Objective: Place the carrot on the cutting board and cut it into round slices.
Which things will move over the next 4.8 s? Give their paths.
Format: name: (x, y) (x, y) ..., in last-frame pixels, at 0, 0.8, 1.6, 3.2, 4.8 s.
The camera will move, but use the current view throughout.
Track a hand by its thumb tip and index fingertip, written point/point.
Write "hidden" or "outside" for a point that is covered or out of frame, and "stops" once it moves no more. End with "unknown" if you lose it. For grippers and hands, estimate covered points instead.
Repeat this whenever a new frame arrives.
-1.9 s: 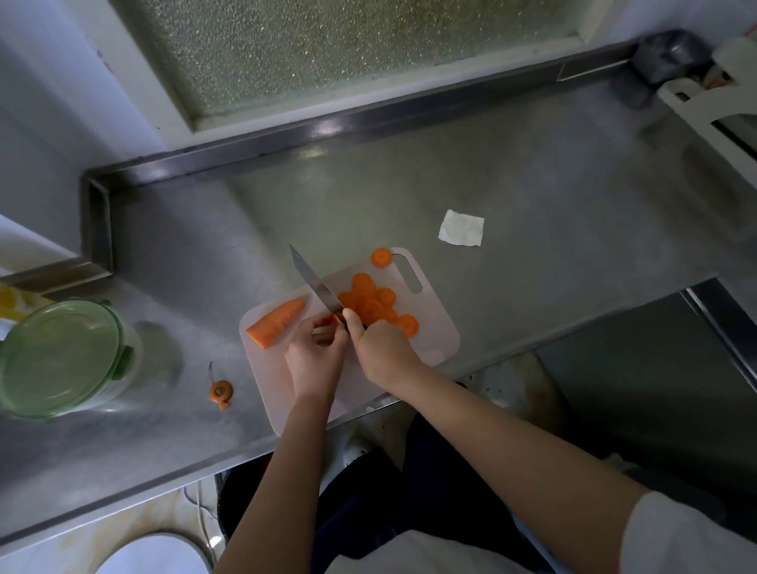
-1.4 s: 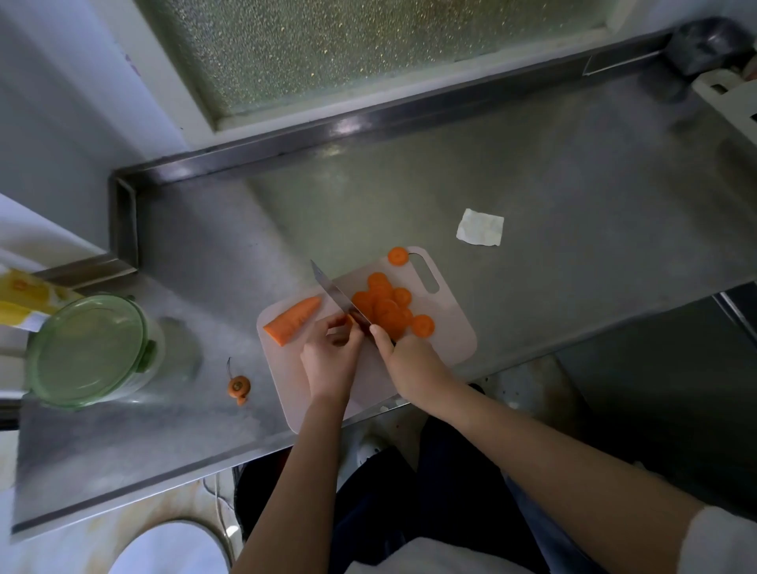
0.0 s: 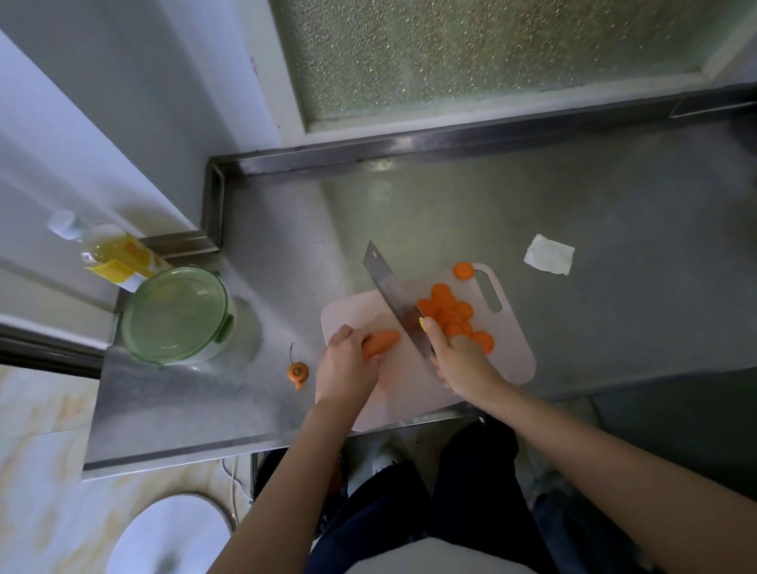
kitchen knife with black handle: (406, 312) (392, 324) (381, 314) (381, 319) (401, 334)
right hand: (424, 315)/(426, 347) (409, 327)/(418, 342) (397, 325)/(406, 353) (398, 328)/(423, 345) (422, 341)/(428, 352)

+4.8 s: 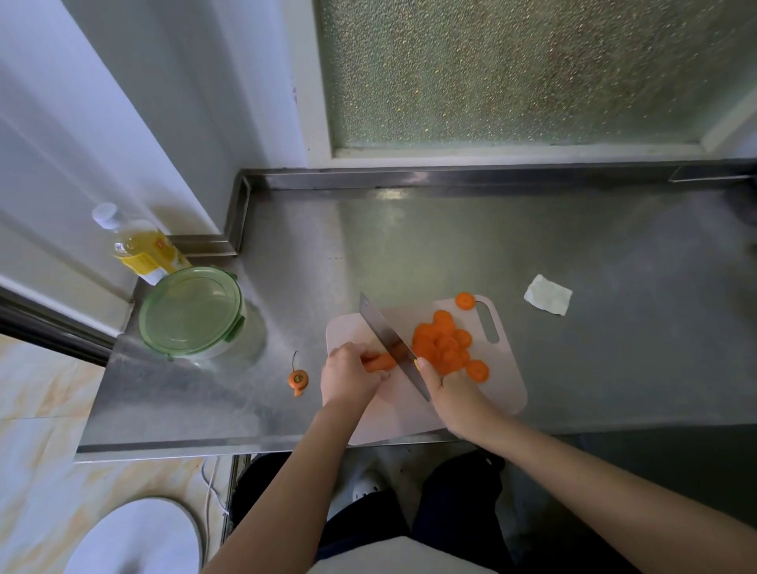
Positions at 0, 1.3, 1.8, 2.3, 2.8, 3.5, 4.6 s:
kitchen knife with black handle: (401, 353) (393, 337) (395, 346) (385, 340) (383, 332) (390, 337) (383, 341)
right hand: (421, 362)/(425, 374) (410, 338)/(413, 370) (409, 347)/(418, 350) (400, 341)/(414, 364) (399, 338)/(407, 375) (406, 336)/(416, 386) (400, 353)/(408, 388)

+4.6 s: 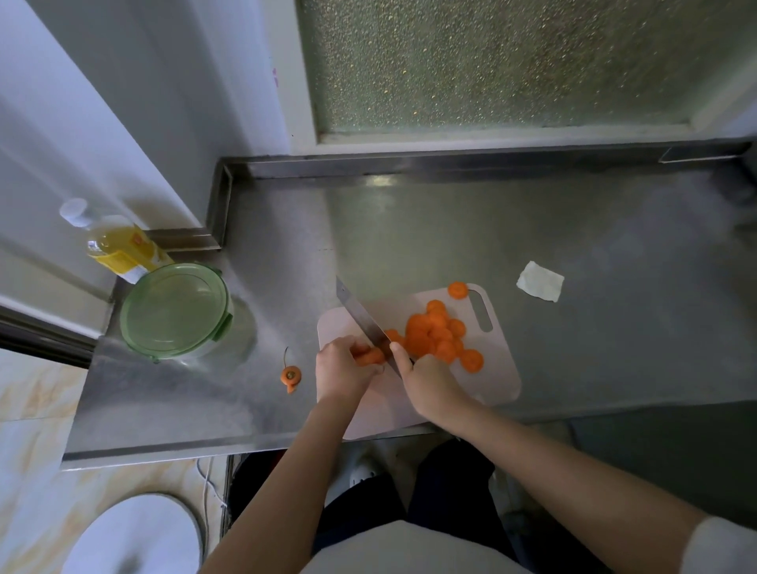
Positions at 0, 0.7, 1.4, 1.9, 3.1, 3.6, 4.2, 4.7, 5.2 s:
kitchen knife with black handle: (376, 335) (388, 352) (387, 335) (388, 340) (378, 334) (383, 338) (382, 343) (380, 343) (390, 355)
left hand: (381, 359)/(374, 352) (378, 362)/(372, 353) (381, 364)/(368, 339) (368, 365)/(366, 343) (368, 366)/(367, 346) (369, 365)/(363, 346) stops
right hand: (394, 346)/(403, 382) (423, 374)/(437, 337) (402, 332)/(417, 380) (402, 337)/(414, 373) (398, 336)/(397, 363) (397, 334)/(413, 381) (400, 342)/(421, 343) (394, 342)/(404, 347) (399, 364)/(412, 369)

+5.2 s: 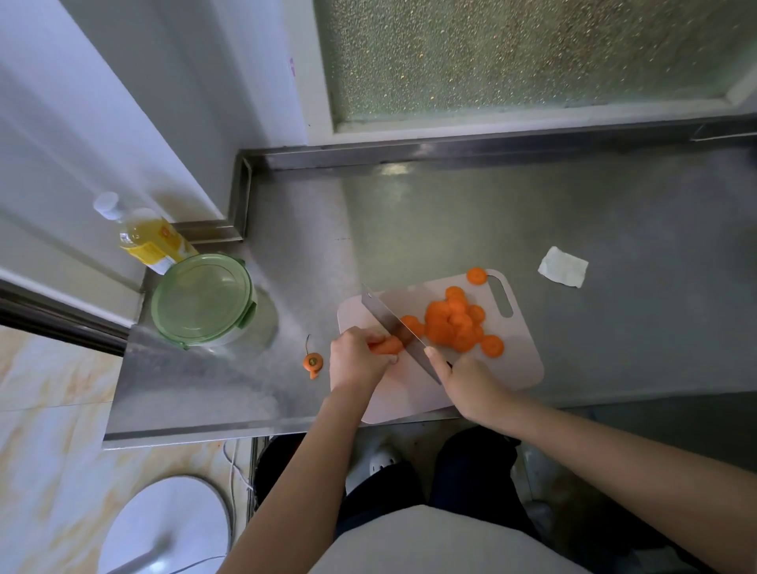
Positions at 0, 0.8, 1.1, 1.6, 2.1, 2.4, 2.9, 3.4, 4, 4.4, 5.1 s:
kitchen knife with black handle: (410, 341) (410, 345) (391, 323) (405, 309) (401, 318) (414, 334) (386, 316) (395, 312) (418, 309) (417, 308) (419, 321)
tapered carrot piece: (383, 347) (385, 348) (384, 346) (384, 345) (385, 343) (387, 344) (386, 343) (384, 343) (398, 337) stops
left hand: (391, 351)/(378, 331) (391, 349)/(383, 333) (394, 344)/(388, 333) (396, 348)/(385, 329) (397, 349)/(392, 329) (396, 349)/(393, 329) (397, 345)/(394, 332) (395, 349)/(390, 331) (407, 340)/(403, 323) stops
right hand: (421, 349)/(432, 356) (441, 366)/(450, 350) (410, 321)/(412, 351) (420, 308)/(433, 359) (415, 312)/(431, 356) (431, 332)/(454, 346) (404, 313)/(409, 339) (410, 308)/(427, 352) (434, 307)/(444, 351) (436, 307)/(443, 352) (439, 313)/(447, 317)

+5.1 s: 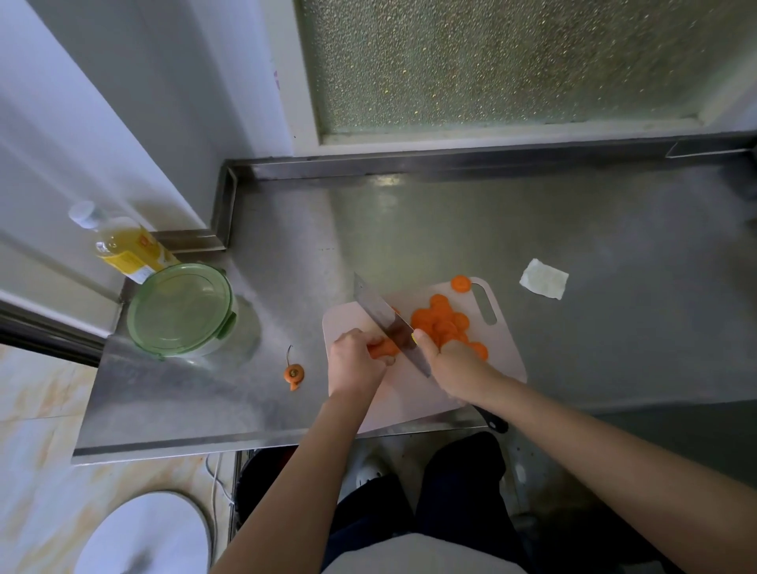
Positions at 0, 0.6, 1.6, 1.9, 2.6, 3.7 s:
kitchen knife with black handle: (401, 333) (411, 346) (385, 323) (385, 323) (399, 326) (383, 327)
right hand: (420, 324)/(429, 328) (428, 343)/(424, 377) (401, 325)/(414, 369) (402, 326)/(414, 370) (415, 323)/(424, 333) (397, 327)/(406, 357)

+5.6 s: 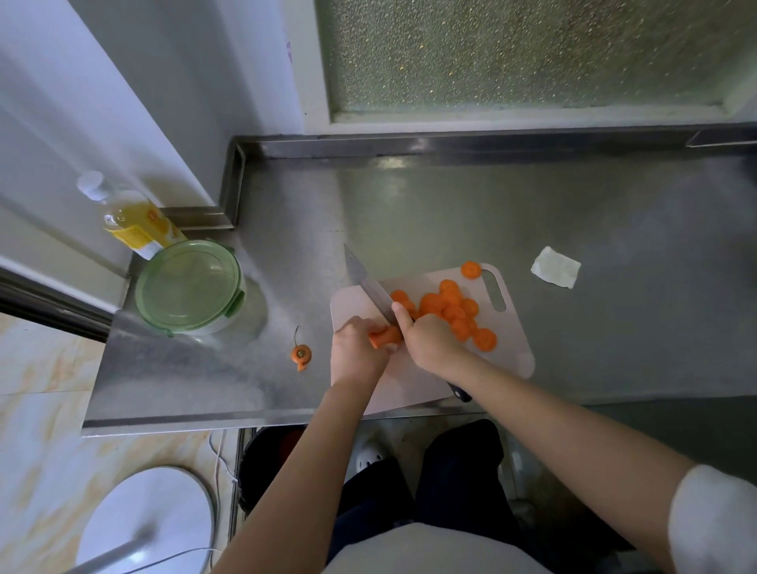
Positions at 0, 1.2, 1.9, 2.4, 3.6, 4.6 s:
kitchen knife with black handle: (386, 304) (393, 312) (402, 312) (407, 321) (404, 326) (394, 298)
right hand: (416, 315)/(429, 288) (406, 311)/(417, 340) (420, 313)/(431, 357) (422, 318)/(439, 367) (418, 332)/(406, 341) (415, 300)/(423, 341)

